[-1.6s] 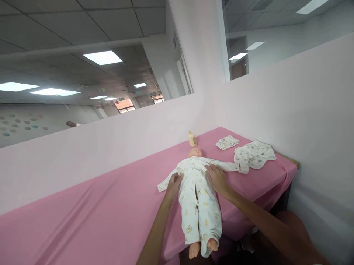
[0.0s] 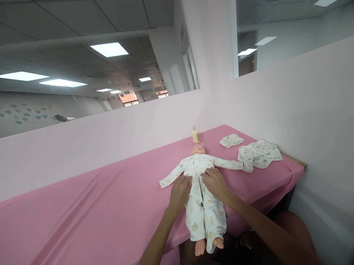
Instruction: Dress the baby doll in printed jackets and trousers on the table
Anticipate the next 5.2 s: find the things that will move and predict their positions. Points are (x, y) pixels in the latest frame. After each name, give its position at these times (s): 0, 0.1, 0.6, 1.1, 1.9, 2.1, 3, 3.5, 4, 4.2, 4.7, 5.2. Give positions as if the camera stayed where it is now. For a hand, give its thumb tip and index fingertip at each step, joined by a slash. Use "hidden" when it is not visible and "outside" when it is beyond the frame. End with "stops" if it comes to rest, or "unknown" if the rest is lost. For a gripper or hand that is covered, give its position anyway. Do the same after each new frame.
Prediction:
white jacket with yellow print: (199, 166) (199, 166) (199, 168) (199, 171) (199, 171) (199, 171) (199, 171) (199, 171) (199, 171) (199, 171) (199, 175) (199, 174)
left hand: (190, 182)/(193, 181) (194, 181)/(195, 183) (190, 182)/(191, 185) (185, 183)/(185, 188) (182, 189)/(182, 188) (182, 188)/(183, 188) (187, 192)/(188, 189) (186, 192)/(188, 188) (177, 184)/(178, 182) (185, 172)/(186, 170) (190, 165)/(191, 161) (194, 157)/(196, 156)
right hand: (205, 178)/(201, 180) (200, 181)/(198, 186) (210, 186)/(207, 187) (219, 184)/(216, 187) (217, 186)/(214, 186) (218, 186)/(215, 188) (220, 185)/(221, 184) (223, 182)/(224, 182) (223, 179)/(223, 177) (203, 163)/(203, 165) (197, 155)/(196, 156) (197, 152)/(198, 154)

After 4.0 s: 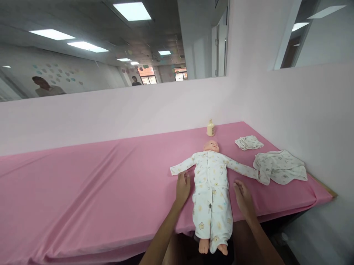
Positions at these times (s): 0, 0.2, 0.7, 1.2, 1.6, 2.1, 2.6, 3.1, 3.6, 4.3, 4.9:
left hand: (188, 176)/(188, 173) (198, 167)/(198, 165) (202, 161)/(204, 157) (208, 153)/(210, 153) (207, 150)/(208, 153) (204, 151)/(200, 154) (207, 156)/(206, 155) (207, 155)/(205, 158) stops
right hand: (236, 184)/(234, 181) (218, 164)/(217, 165) (211, 152)/(209, 152) (212, 149)/(212, 151) (213, 151)/(216, 151) (208, 159)/(210, 159) (208, 156)/(211, 157) (211, 156)/(213, 157) (208, 157)/(214, 159) (211, 158)/(212, 159) (211, 157)/(213, 160)

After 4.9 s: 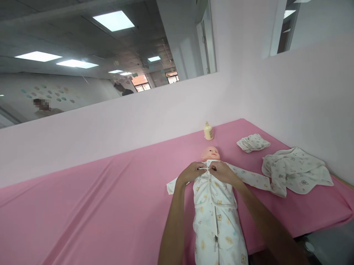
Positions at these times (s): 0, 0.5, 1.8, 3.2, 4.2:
white jacket with yellow print: (212, 185) (212, 185) (214, 180) (214, 172) (220, 174)
left hand: (208, 171)/(206, 175) (209, 171)/(207, 175) (210, 179)/(209, 178) (181, 175)/(179, 170) (176, 182)/(175, 185)
right hand: (212, 169)/(214, 173) (214, 170)/(215, 173) (218, 180)/(216, 181) (255, 174)/(252, 172) (198, 177)/(194, 168)

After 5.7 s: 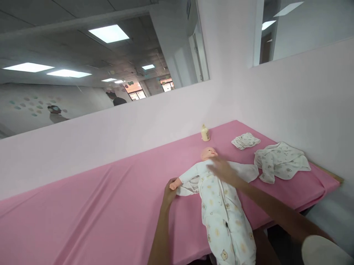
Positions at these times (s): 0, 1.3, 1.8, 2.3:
white jacket with yellow print: (228, 169) (228, 169) (240, 177) (242, 177)
right hand: (210, 166)/(209, 161) (282, 149)/(282, 154) (241, 165)/(244, 164) (256, 165)/(256, 167)

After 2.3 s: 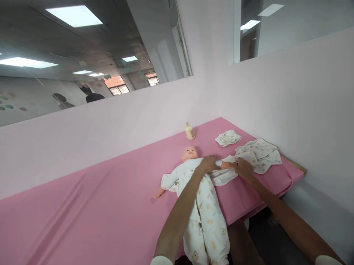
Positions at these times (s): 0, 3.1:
white jacket with yellow print: (223, 174) (128, 213)
left hand: (220, 168)/(220, 163) (145, 210)/(141, 196)
right hand: (236, 162)/(236, 164) (207, 166)/(201, 169)

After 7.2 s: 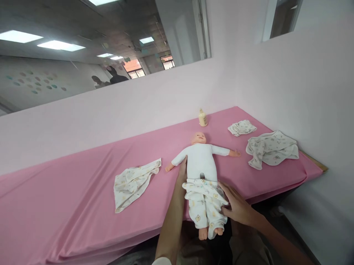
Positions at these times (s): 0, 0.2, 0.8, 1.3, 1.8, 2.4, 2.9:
baby doll: hidden (201, 163) (201, 163) (199, 158) (198, 154) stops
printed baby trousers: (206, 203) (206, 204) (208, 206) (209, 203) (208, 198) (210, 208) (214, 227)
right hand: (225, 208)/(217, 183) (225, 221)/(217, 185) (218, 229)/(216, 190) (220, 223)/(217, 186) (215, 211)/(214, 191) (216, 212)/(218, 206) (223, 227)/(216, 212)

